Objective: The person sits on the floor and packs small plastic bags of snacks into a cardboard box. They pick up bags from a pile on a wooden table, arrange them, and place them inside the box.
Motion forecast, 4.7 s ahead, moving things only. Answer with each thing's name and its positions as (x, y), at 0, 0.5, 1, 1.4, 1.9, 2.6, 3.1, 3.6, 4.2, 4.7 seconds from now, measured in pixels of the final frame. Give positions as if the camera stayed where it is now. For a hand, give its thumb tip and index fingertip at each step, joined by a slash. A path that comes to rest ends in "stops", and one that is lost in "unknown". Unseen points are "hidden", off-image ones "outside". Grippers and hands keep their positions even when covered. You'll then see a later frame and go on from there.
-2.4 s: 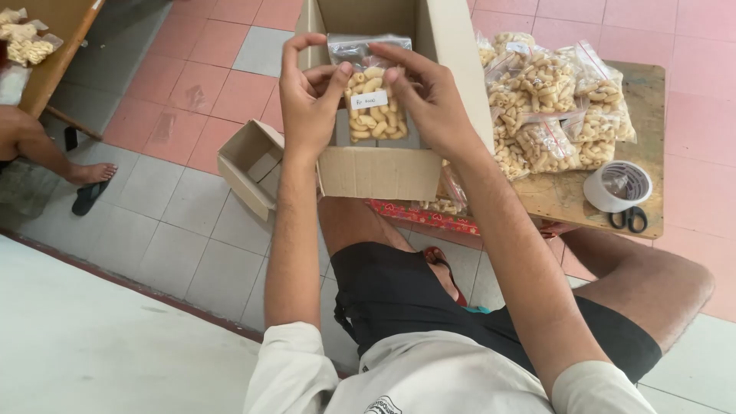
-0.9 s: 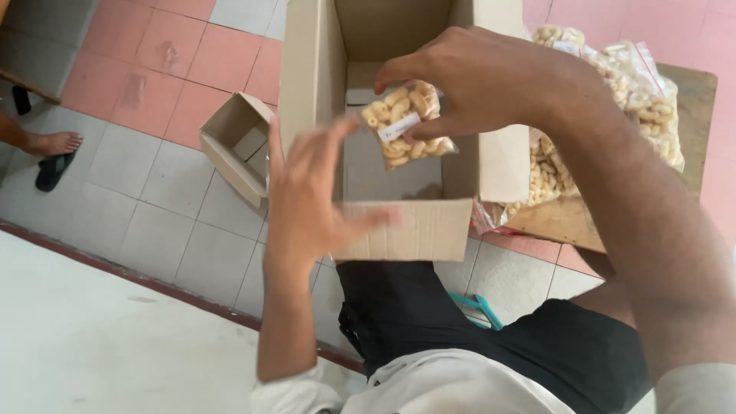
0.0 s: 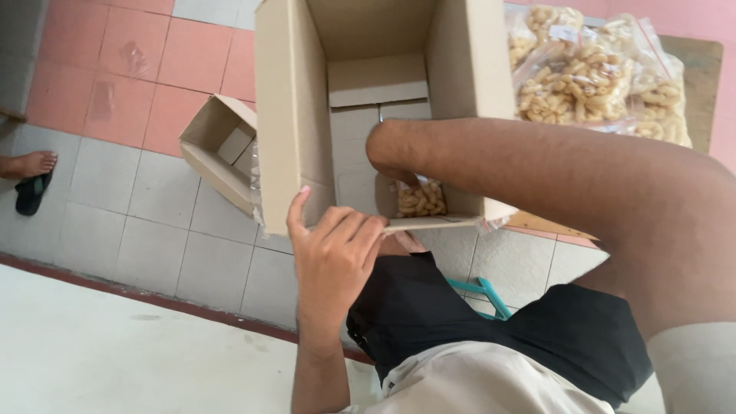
large cardboard box: (379, 115) (404, 119) (404, 125) (404, 124) (394, 130) stops
small clear snack bag: (590, 169) (590, 169) (602, 161) (716, 226) outside (701, 344) outside outside outside outside
left hand: (388, 226)/(380, 228) (399, 232)/(382, 235) (413, 230)/(382, 224) (411, 234)/(388, 229) (688, 375)/(663, 313) (668, 312)/(659, 265) (631, 286)/(616, 319) (711, 352)/(655, 292) (728, 396)/(691, 340) (671, 335)/(670, 292)
right hand: (383, 182)/(367, 164) (449, 108)/(434, 86) (602, 170)/(620, 155) outside outside (707, 304)/(698, 292) outside/(707, 343) (725, 345)/outside (679, 305)/(687, 305) (670, 321)/(700, 309)

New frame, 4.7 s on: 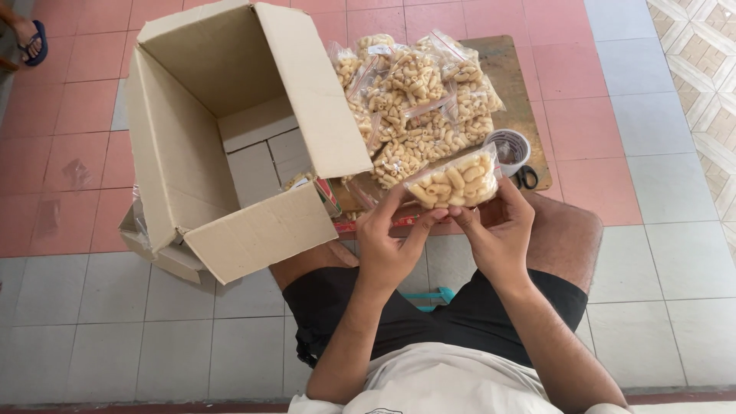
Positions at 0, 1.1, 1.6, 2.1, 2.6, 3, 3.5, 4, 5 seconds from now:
large cardboard box: (245, 138) (245, 138) (245, 138) (245, 138) (240, 134) (227, 128) (216, 118) (211, 151) (213, 137)
small clear snack bag: (455, 182) (431, 176) (352, 222) (251, 145) (197, 174) (227, 198) (199, 197) hidden hidden
left hand: (446, 211)/(426, 176) (438, 218)/(413, 172) (374, 234)/(363, 201) (166, 232)/(170, 232) (193, 204)/(138, 177) (205, 205)/(159, 174) (194, 205)/(161, 167) (283, 191)/(275, 169) (286, 184)/(292, 160)
right hand: (444, 202)/(466, 188) (486, 185)/(469, 193) (410, 229)/(442, 157) (331, 157)/(308, 106) (230, 184)/(230, 179) (248, 205)/(247, 201) (235, 176)/(232, 173) (436, 143)/(413, 123) (491, 232)/(476, 240)

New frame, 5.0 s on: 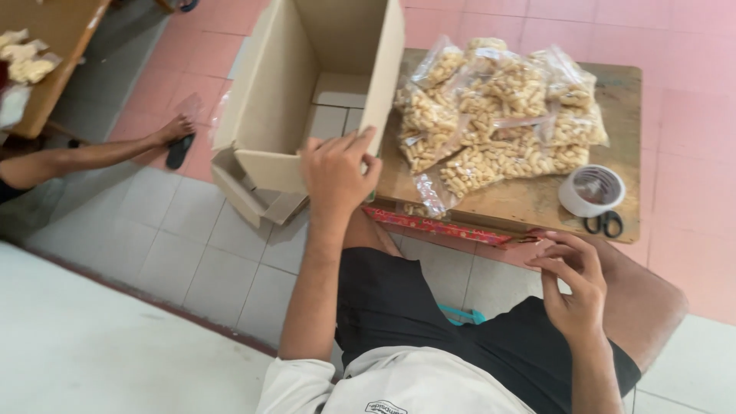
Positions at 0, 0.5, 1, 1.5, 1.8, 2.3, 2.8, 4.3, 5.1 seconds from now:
large cardboard box: (316, 92) (310, 89) (302, 95) (301, 94) (299, 97) (299, 99) (299, 98) (300, 86) (297, 89)
right hand: (550, 259)/(532, 262) (544, 249)/(529, 253) (545, 245)/(530, 251) (530, 247)/(518, 252) (516, 243)/(502, 247) (516, 246)/(499, 249) (518, 247)/(502, 249) (531, 247)/(518, 247) (535, 245)/(529, 245)

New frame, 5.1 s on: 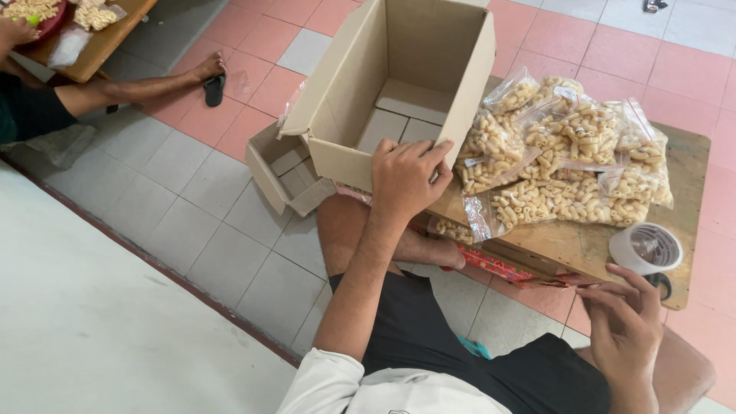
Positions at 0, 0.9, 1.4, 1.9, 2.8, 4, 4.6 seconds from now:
large cardboard box: (391, 92) (390, 93) (391, 94) (392, 93) (413, 94) (431, 119) (431, 119)
small snack bag with white label: (493, 139) (493, 139) (493, 139) (493, 139) (493, 139) (523, 239) (535, 249)
left hand: (438, 156)/(451, 144) (438, 158)/(450, 145) (437, 158)/(450, 145) (437, 158)/(451, 144) (443, 150)/(457, 129) (538, 236)/(532, 225) (557, 245)/(548, 219)
right hand: (592, 294)/(586, 293) (601, 295)/(588, 293) (601, 293)/(587, 291) (590, 292)/(585, 291) (513, 166)/(542, 139) (648, 253)/(659, 209) (569, 245)/(575, 249)

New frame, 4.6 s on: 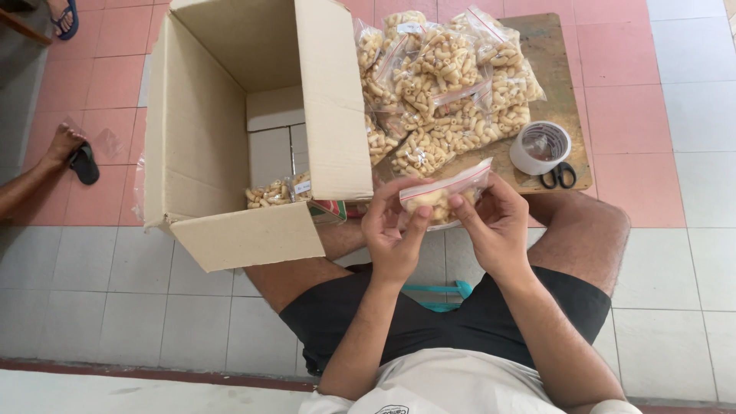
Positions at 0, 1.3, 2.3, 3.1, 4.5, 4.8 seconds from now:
small snack bag with white label: (443, 195) (449, 210) (440, 239) (456, 201) (463, 219) (410, 226)
left hand: (435, 205)/(419, 180) (429, 209)/(424, 217) (437, 232)/(416, 182) (453, 232)/(427, 171) (467, 244)/(444, 202) (406, 257)/(378, 205)
right hand: (451, 194)/(459, 194) (426, 256)/(439, 196) (430, 246)/(440, 218) (441, 234)/(476, 165) (428, 231)/(476, 163) (418, 251)/(400, 191)

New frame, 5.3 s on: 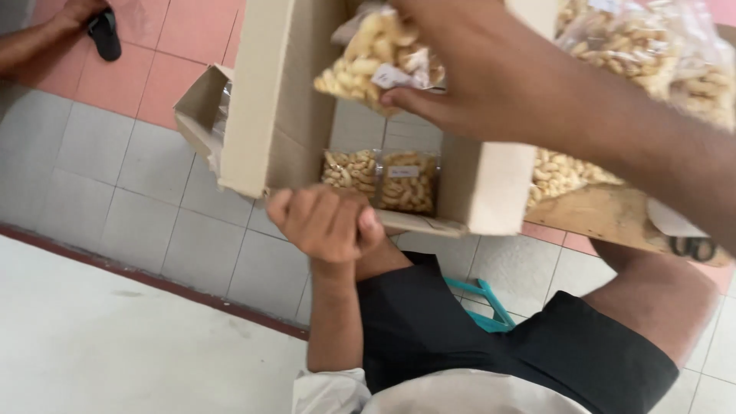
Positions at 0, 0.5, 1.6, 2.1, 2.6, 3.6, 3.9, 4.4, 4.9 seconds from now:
large cardboard box: (379, 115) (375, 99) (391, 80) (424, 94) (429, 88) (426, 94) stops
small snack bag with white label: (379, 63) (333, 132) (389, 144) (429, 140) (429, 140) hidden hidden hidden hidden
small snack bag with white label: (700, 124) (700, 124) (700, 124) (700, 124) (700, 124) (733, 203) (714, 209) (707, 205) (697, 208)
left hand: (363, 211)/(361, 209) (356, 220)/(357, 217) (373, 199)/(363, 201) (367, 205)/(365, 206) (361, 202)/(359, 203) (358, 213)/(354, 208) (350, 210)/(349, 208) stops
right hand: (391, 100)/(399, 34) (351, 149)/(350, 139) (375, 147)/(360, 146) (692, 119)/(647, 68) (694, 183)/(697, 162) outside outside outside outside

